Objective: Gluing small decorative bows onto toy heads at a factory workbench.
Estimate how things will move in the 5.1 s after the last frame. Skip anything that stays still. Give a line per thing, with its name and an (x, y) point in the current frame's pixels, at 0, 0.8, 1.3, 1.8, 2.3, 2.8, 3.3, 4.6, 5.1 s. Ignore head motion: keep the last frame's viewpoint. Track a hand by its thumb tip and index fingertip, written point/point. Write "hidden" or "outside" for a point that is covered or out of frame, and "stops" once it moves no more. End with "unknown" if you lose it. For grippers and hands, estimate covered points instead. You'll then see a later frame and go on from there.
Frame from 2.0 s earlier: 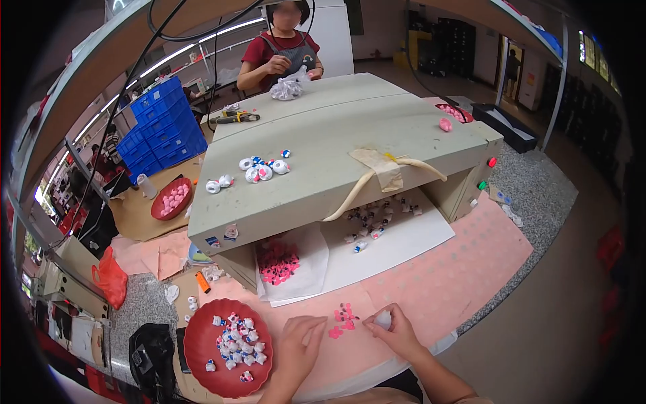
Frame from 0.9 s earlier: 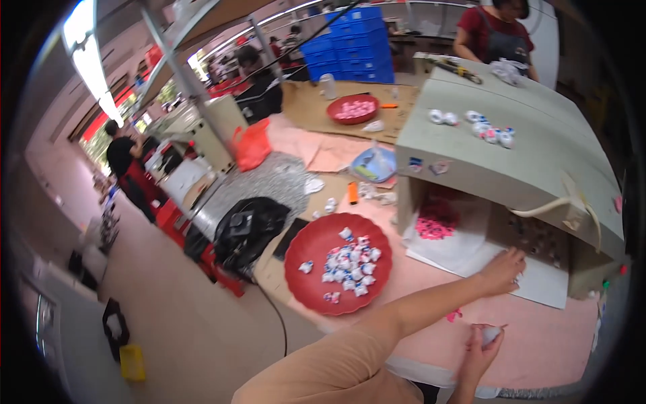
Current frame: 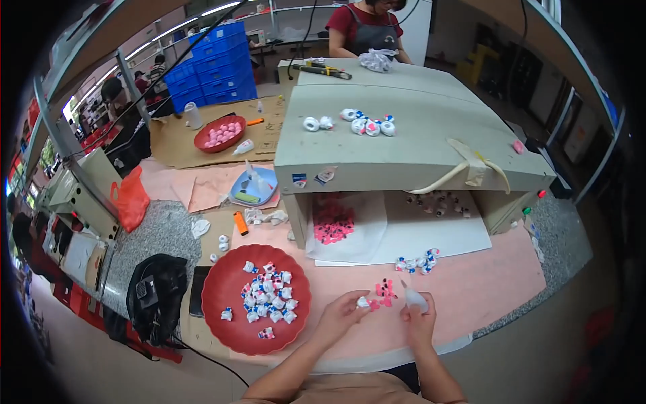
small translucent glue bottle: (415, 299) (400, 310) (393, 314) (391, 314) (392, 314) (391, 317) (395, 315) (384, 314) (394, 304)
white and blue cat toy: (363, 302) (354, 303) (355, 300) (356, 302) (356, 304) (357, 303) (356, 303) (348, 294) (360, 285)
left hand: (367, 309)/(367, 292) (357, 311)/(355, 291) (358, 310)/(356, 292) (358, 311)/(357, 294) (359, 311)/(357, 295) (360, 313)/(358, 296) (358, 313)/(354, 298) (350, 303)/(347, 285) (360, 295)/(357, 276)
right hand: (414, 299)/(413, 298) (398, 311)/(403, 305) (383, 318)/(396, 307) (380, 318)/(392, 306) (382, 317)/(393, 306) (382, 319)/(391, 307) (386, 317)/(396, 308) (378, 316)/(382, 304) (386, 308)/(385, 298)

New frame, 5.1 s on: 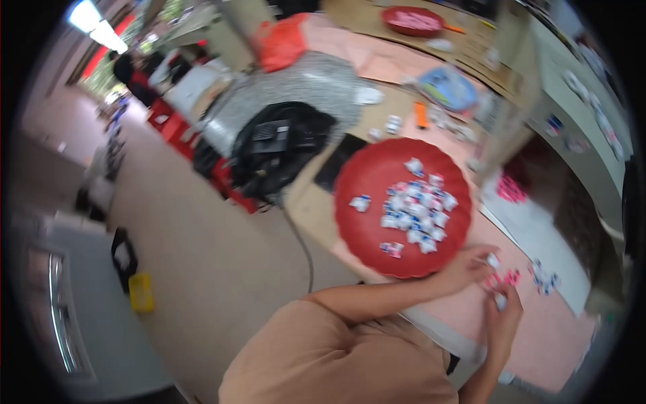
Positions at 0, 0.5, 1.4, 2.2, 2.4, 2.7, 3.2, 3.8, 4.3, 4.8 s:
small translucent glue bottle: (501, 300) (505, 302) (514, 305) (500, 309) (498, 311) (497, 310) (495, 311) (494, 312) (505, 317) (510, 324)
white and blue cat toy: (493, 261) (499, 257) (487, 275) (482, 289) (483, 290) (485, 291) (482, 290) (482, 291) hidden hidden
white and blue cat toy: (538, 266) (538, 266) (538, 266) (538, 266) (538, 266) (538, 266) (538, 266) (538, 266) (538, 266) (512, 270)
left hand: (487, 271)/(495, 250) (496, 271)/(503, 249) (480, 287)/(492, 266) (471, 296)/(491, 279) (475, 297)/(494, 282) (476, 294)/(490, 283) (474, 292)/(487, 283) (473, 296)/(487, 284) (515, 277)/(535, 257) (513, 286)/(516, 279)
right hand: (493, 298)/(499, 288) (507, 274)/(509, 271) (499, 296)/(501, 294) (485, 299)/(488, 300) (485, 300)/(489, 300) (484, 299)/(493, 293) (481, 300)/(489, 293) (481, 303)/(486, 295) (498, 309)/(507, 304) (508, 322)/(512, 318)

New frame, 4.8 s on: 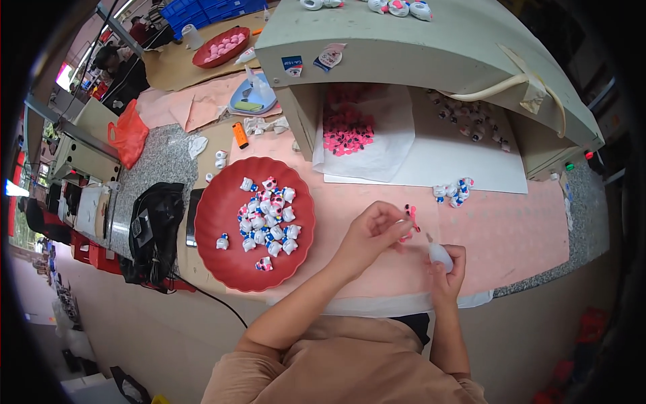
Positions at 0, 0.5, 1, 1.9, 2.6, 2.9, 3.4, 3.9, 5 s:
small translucent glue bottle: (440, 257) (417, 253) (411, 255) (411, 256) (416, 248) (416, 249) (416, 247) (417, 254) (410, 255)
white and blue cat toy: (396, 210) (367, 231) stops
left hand: (405, 225)/(408, 216) (370, 246)/(369, 220) stops
right hand: (436, 256)/(439, 249) (407, 254)/(419, 243) (398, 256)/(412, 247) (403, 255)/(413, 251) (409, 247)/(415, 244) (410, 248)/(415, 245) (410, 248)/(415, 244) (410, 253)/(415, 248) (398, 256)/(413, 247)

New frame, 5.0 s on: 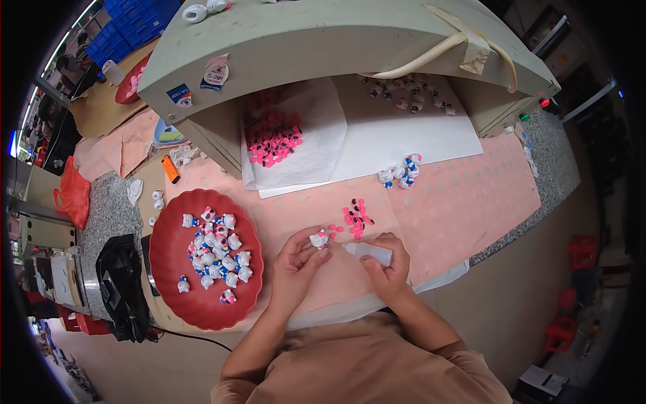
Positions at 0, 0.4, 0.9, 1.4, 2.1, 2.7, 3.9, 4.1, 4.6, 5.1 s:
small translucent glue bottle: (370, 252) (371, 252) (383, 234) (351, 235) (376, 224) (372, 246) (360, 247) (361, 246) (362, 246) (360, 253)
white and blue cat toy: (319, 239) (318, 240) (312, 237) (300, 231) (312, 234) (327, 242) (331, 248) (332, 249) (332, 254) (328, 256)
tiny pink and black decoration: hidden hidden hidden hidden (347, 221) (341, 244) (337, 249) (338, 250) (337, 255) (332, 258)
left hand: (325, 253)/(319, 228) (323, 253)/(317, 230) (318, 250)/(310, 226) (305, 243)/(296, 224) (314, 247)/(308, 221) (327, 255)/(324, 228) (323, 256)/(329, 239) (326, 259)/(331, 241) (325, 261)/(330, 245) (320, 260)/(325, 246)
right hand: (359, 256)/(371, 243) (359, 254)/(371, 243) (372, 241)/(382, 232) (355, 239)/(346, 226) (352, 231)/(351, 227) (349, 251)/(350, 246) (335, 256)/(335, 238) (337, 260)/(337, 241) (336, 262)/(338, 248) (337, 271)/(336, 255)

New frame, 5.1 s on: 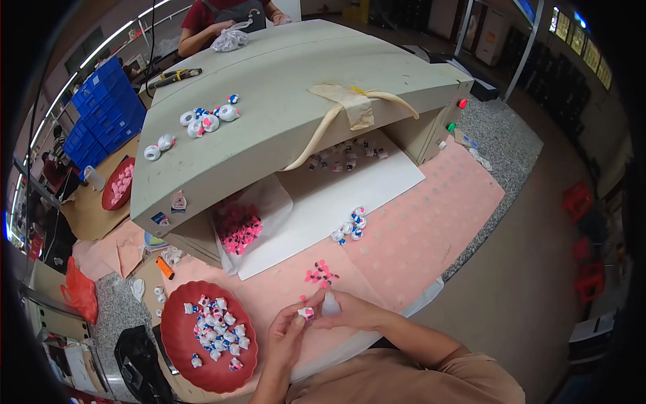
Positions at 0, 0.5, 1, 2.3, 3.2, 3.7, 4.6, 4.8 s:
small translucent glue bottle: (330, 304) (350, 293) (364, 271) (337, 301) (336, 303) (341, 298) (339, 296) (336, 291)
white and blue cat toy: (306, 313) (279, 331) hidden hidden hidden hidden hidden hidden
white and blue cat toy: (338, 236) (338, 236) hidden (294, 299) (297, 300) (293, 300) (291, 299) (278, 297)
tiny pink and black decoration: (310, 314) (284, 330) hidden hidden hidden hidden hidden hidden
left hand: (300, 318)/(301, 306) (278, 339)/(273, 328) (337, 247)/(328, 231) (302, 308)/(292, 291) (305, 310)/(295, 292) (301, 309)/(291, 294) (300, 308)/(289, 293) (287, 305)/(275, 292)
right hand: (315, 323)/(310, 311) (334, 305)/(326, 308) (352, 279)/(359, 269) (328, 308)/(334, 292) (327, 309)/(333, 295) (332, 305)/(338, 291) (331, 303)/(337, 291) (323, 298)/(329, 281)

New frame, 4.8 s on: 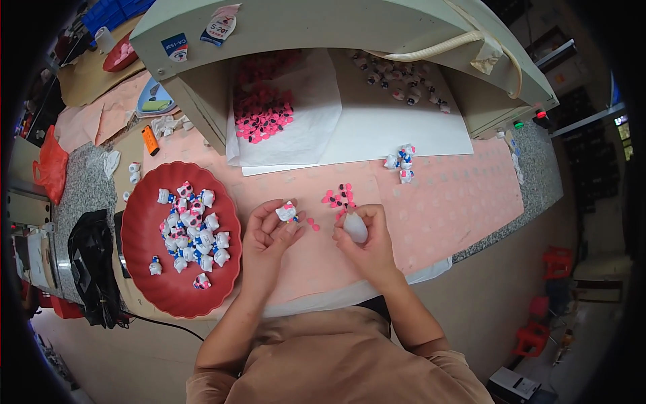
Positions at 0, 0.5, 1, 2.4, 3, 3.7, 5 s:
small translucent glue bottle: (355, 227) (331, 232) (357, 237) (343, 250) (362, 232) (358, 232) (236, 262)
white and blue cat toy: (287, 212) (281, 206) (301, 233) (306, 257) (197, 251) hidden hidden
tiny pink and black decoration: hidden hidden (323, 239) (312, 256) hidden hidden hidden
left hand: (292, 225)/(282, 204) (286, 219)/(277, 198) (298, 249)/(301, 219) (298, 266)/(303, 246) (203, 272)/(207, 251) (130, 219)/(111, 194) (216, 111)/(217, 101)
right hand: (337, 231)/(351, 213) (329, 239)/(328, 225) (336, 244)/(334, 241) (315, 262)/(315, 250) (339, 237)/(333, 235) (336, 235)/(330, 232) (219, 273)/(211, 260)

